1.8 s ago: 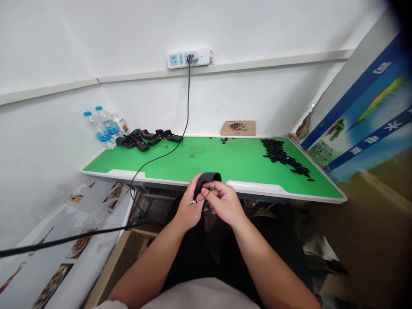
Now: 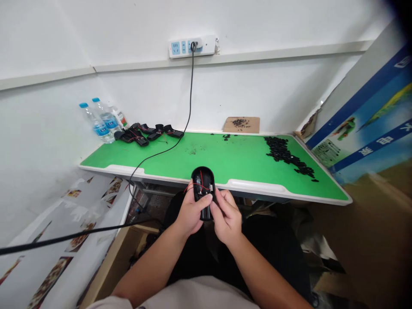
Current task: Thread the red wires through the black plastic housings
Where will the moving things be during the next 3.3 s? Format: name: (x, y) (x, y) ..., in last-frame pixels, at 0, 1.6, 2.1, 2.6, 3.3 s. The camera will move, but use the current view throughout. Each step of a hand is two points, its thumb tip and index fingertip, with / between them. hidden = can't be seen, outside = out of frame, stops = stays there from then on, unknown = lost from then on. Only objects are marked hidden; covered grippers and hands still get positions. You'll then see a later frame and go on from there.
black plastic housing with red wires: (173, 131) (167, 135) (208, 131) (234, 160) (202, 181)
right hand: (214, 205)/(214, 188) (173, 141)/(177, 136) (202, 141)/(212, 139) (218, 169)/(241, 160) (208, 205)/(214, 180)

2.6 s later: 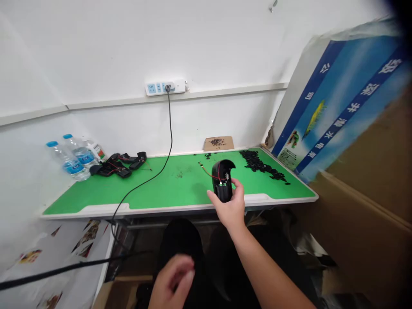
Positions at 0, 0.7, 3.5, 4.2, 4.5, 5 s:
black plastic housing with red wires: (223, 180) (197, 207) hidden hidden hidden hidden
black plastic housing with red wires: (122, 171) (122, 171) (150, 179) (207, 219) (205, 221) (204, 222)
left hand: (194, 256)/(193, 244) (204, 205)/(193, 193) (167, 272)/(169, 249) (217, 220)/(192, 196) (212, 220)/(189, 198) (213, 221)/(192, 199)
right hand: (209, 191)/(228, 179) (207, 234)/(208, 204) (169, 198)/(164, 185) (221, 228)/(216, 209) (220, 230)/(217, 212) (216, 226)/(212, 206)

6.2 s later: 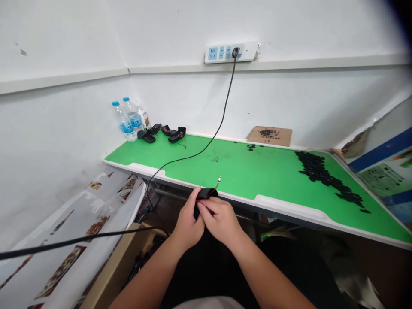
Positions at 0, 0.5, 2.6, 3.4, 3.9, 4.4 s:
black plastic housing with red wires: (146, 136) (146, 136) (143, 133) (236, 157) (281, 203) (258, 205)
left hand: (204, 209)/(200, 187) (212, 205)/(202, 186) unknown
right hand: (200, 206)/(195, 209) (213, 197)/(220, 200) (148, 137)/(149, 136) (242, 166)/(225, 163) (284, 215)/(266, 199) (257, 218)/(258, 198)

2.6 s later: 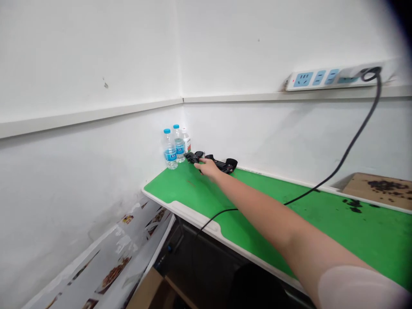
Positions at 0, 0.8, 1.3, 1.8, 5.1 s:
black plastic housing with red wires: (216, 161) (216, 161) (216, 161) (216, 161) outside
right hand: (195, 164)/(195, 162) outside unknown

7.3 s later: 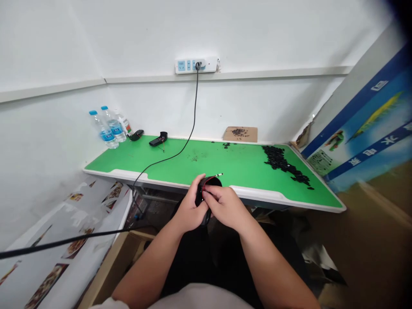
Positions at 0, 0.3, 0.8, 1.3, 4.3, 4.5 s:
black plastic housing with red wires: (207, 196) (204, 202) (202, 203) (196, 201) hidden hidden
black plastic housing with red wires: (136, 135) (136, 135) (136, 135) (136, 135) (166, 182) (195, 220)
left hand: (211, 198)/(203, 175) (204, 193)/(200, 177) (206, 202)/(199, 178) (203, 204)/(192, 178) unknown
right hand: (206, 193)/(200, 197) (206, 193)/(200, 194) (201, 196)/(196, 195) (212, 201)/(209, 191) (188, 189)/(193, 184) (217, 224)/(218, 216)

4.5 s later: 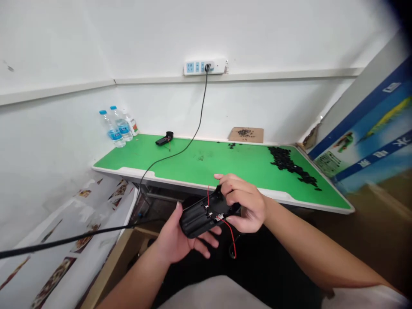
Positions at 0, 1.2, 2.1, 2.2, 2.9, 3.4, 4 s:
black plastic housing with red wires: (209, 213) (219, 202) (210, 193) (212, 200) (205, 204) (216, 202) (212, 203)
left hand: (183, 204)/(212, 217) (219, 204)/(211, 185) (213, 200)/(204, 183) (216, 204)/(204, 187) (202, 191)/(207, 191) (222, 211)/(212, 194) (220, 209)/(211, 191)
right hand: (228, 219)/(229, 210) (222, 183)/(219, 184) (233, 206)/(228, 196) (227, 203)/(224, 201) (234, 206)/(232, 196) (224, 217)/(225, 201) (217, 214)/(219, 195)

